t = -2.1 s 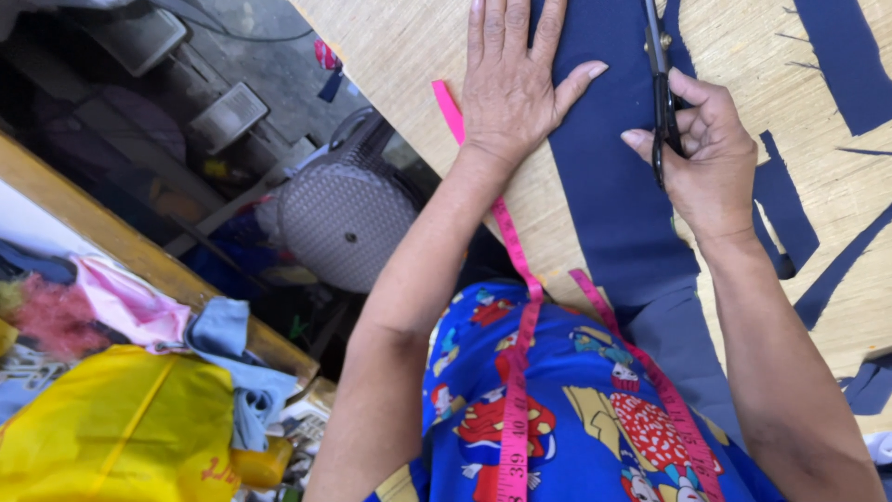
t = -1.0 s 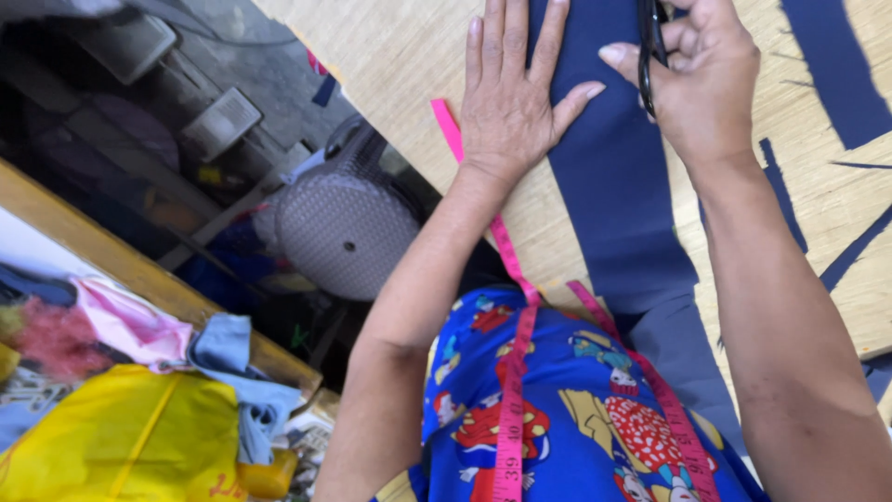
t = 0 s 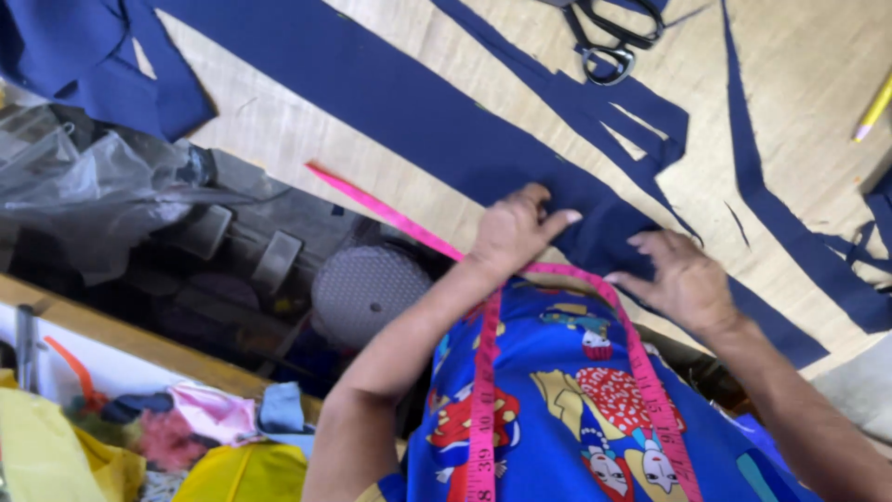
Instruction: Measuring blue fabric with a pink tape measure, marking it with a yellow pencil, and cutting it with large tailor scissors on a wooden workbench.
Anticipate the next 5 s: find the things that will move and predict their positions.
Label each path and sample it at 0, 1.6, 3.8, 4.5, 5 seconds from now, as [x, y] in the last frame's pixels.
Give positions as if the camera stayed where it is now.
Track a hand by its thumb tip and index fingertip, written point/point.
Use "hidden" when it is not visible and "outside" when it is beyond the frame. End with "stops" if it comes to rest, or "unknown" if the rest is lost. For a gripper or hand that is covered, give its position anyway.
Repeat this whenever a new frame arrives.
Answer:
large black tailor scissors: [596, 21] [596, 21] [596, 21] [558, 14] [743, 123]
long pinned navy fabric strip: [446, 132] [557, 155] [459, 163] [428, 139] [428, 139]
left hand: [567, 208]/[545, 191] [555, 217]/[555, 194] outside [520, 160]/[516, 93] [594, 209]/[602, 187]
right hand: [613, 270]/[634, 236] [889, 223]/outside [743, 277]/[733, 298] [614, 64]/[622, 42] [756, 205]/[764, 164]

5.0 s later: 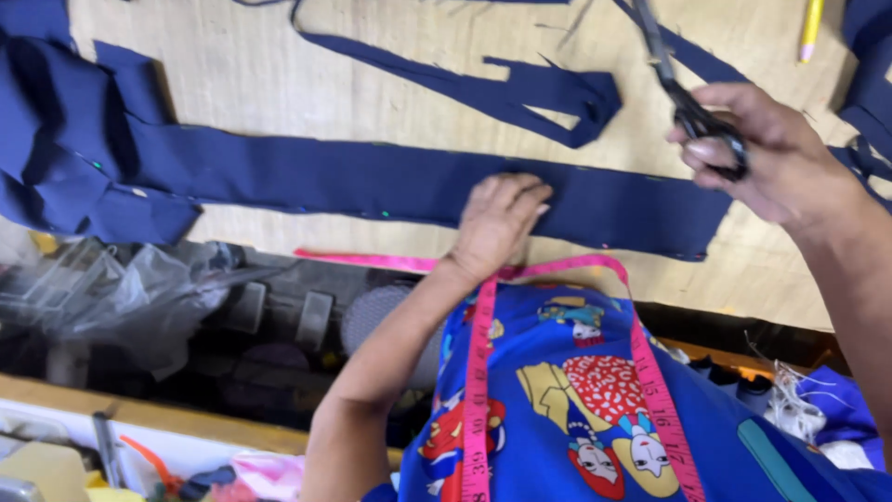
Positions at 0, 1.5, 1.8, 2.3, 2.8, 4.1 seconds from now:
large black tailor scissors: [669, 81] [736, 270] [729, 266] [718, 258] [726, 256] [686, 240]
left hand: [545, 204]/[545, 181] [715, 251]/[701, 210] [721, 254]/[704, 213] [723, 256]/[706, 214] [716, 258]/[710, 215] [712, 251]/[708, 202]
right hand: [691, 160]/[686, 118] [819, 328]/[803, 287] [814, 327]/[798, 287] [805, 319]/[789, 283] [809, 312]/[794, 282] [756, 303]/[740, 272]

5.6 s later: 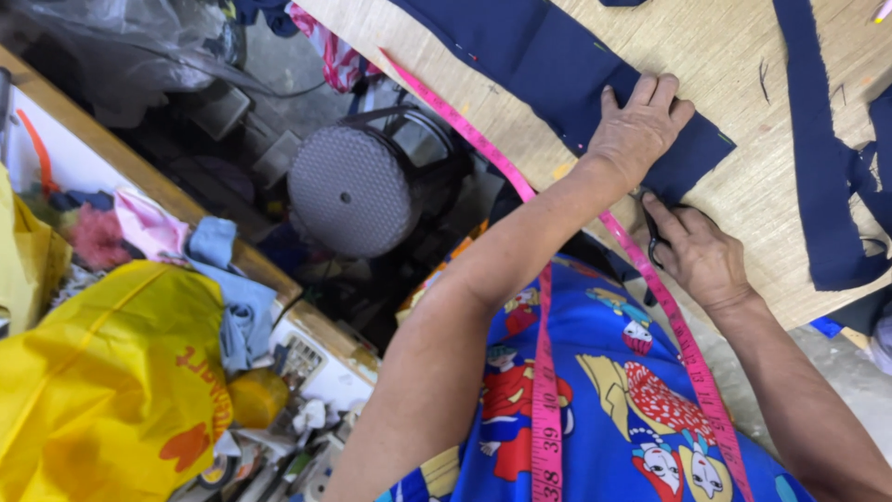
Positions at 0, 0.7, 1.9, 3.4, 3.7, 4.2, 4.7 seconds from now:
large black tailor scissors: [644, 199] [608, 203] [574, 148] [613, 165] [590, 135] [566, 122] [542, 130]
long pinned navy fabric strip: [509, 39] [509, 39] [509, 39] [489, 1] outside outside outside
left hand: [638, 139]/[679, 106] [640, 134]/[678, 105] [585, 117]/[572, 30] [613, 74]/[634, 45] [572, 83]/[577, 18] [564, 82]/[578, 15] [560, 51]/[579, 14]
right hand: [659, 246]/[649, 198] [624, 236]/[628, 196] [598, 205]/[587, 156] [623, 185]/[612, 143] [619, 188]/[603, 138] [592, 176]/[576, 121] [557, 156]/[557, 112]

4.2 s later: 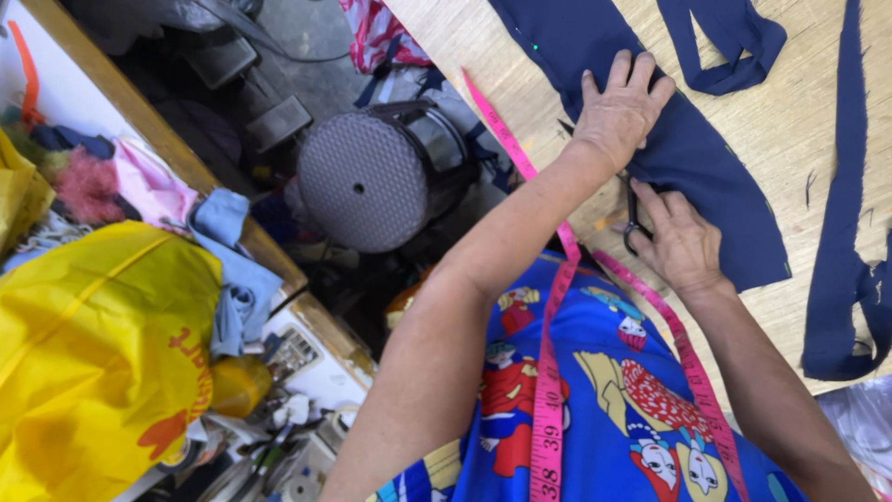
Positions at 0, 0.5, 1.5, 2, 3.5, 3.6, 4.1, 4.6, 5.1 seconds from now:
large black tailor scissors: [624, 179] [598, 180] [613, 150] [597, 132] [594, 123] [586, 117] [570, 92] [556, 78] [592, 94]
long pinned navy fabric strip: [592, 42] [585, 41] [633, 90] [633, 90] [621, 66] [619, 63] [615, 60] [617, 57] [616, 29]
left hand: [631, 141]/[663, 85] [635, 111]/[663, 82] [608, 108]/[633, 35] [605, 106]/[635, 28] [569, 44]/outside [567, 44]/outside [567, 47]/outside [569, 49]/outside outside
right hand: [636, 233]/[636, 182] [606, 207]/[618, 167] [617, 209]/[626, 157] [606, 188]/[610, 133] [605, 180]/[605, 130] [591, 171]/[598, 120] [587, 154]/[582, 96] [574, 136]/[571, 83] [600, 150]/[606, 97]

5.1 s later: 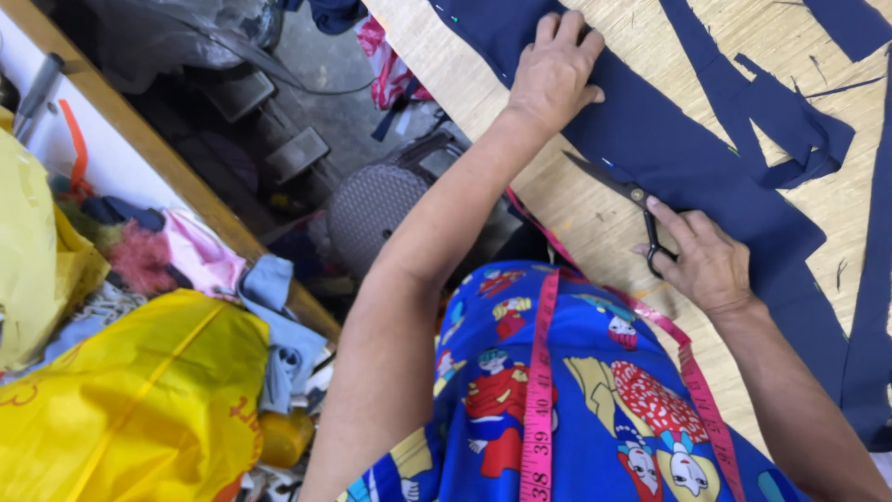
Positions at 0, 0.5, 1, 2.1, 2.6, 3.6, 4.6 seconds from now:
large black tailor scissors: [637, 195] [615, 176] [603, 166] [642, 197] [638, 184] [639, 193] [585, 154]
long pinned navy fabric strip: [662, 139] [670, 144] [670, 144] [702, 177] [703, 170] [701, 171] [692, 165]
left hand: [597, 101]/[593, 49] [603, 127]/[600, 28] [605, 127]/[597, 26] [639, 122]/[652, 93] [597, 114]/[626, 62] [601, 120]/[628, 49] [603, 124]/[625, 47]
right hand: [644, 245]/[652, 202] [631, 239]/[637, 184] [621, 226]/[626, 174] [657, 254]/[663, 207] [649, 243]/[659, 195] [651, 252]/[659, 204] [597, 215]/[604, 164]

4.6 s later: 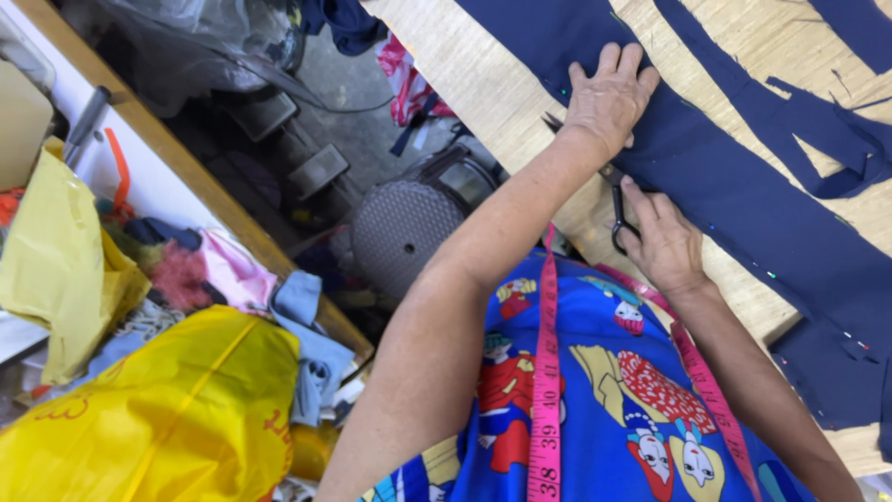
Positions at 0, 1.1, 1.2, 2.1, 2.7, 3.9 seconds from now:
large black tailor scissors: [610, 173] [673, 230] [672, 230] [678, 237] [689, 250] [664, 215]
long pinned navy fabric strip: [718, 181] [740, 200] [740, 200] [745, 203] [741, 205] [732, 192]
left hand: [627, 143]/[648, 70] [611, 155]/[624, 134] [615, 143]/[618, 139] [629, 152]/[626, 153] [624, 155]/[618, 154] [613, 121]/[628, 74]
right hand: [623, 231]/[630, 182] [668, 285]/[692, 240] [669, 286]/[692, 241] [677, 293]/[697, 249] [689, 305]/[708, 263] [673, 274]/[687, 228]

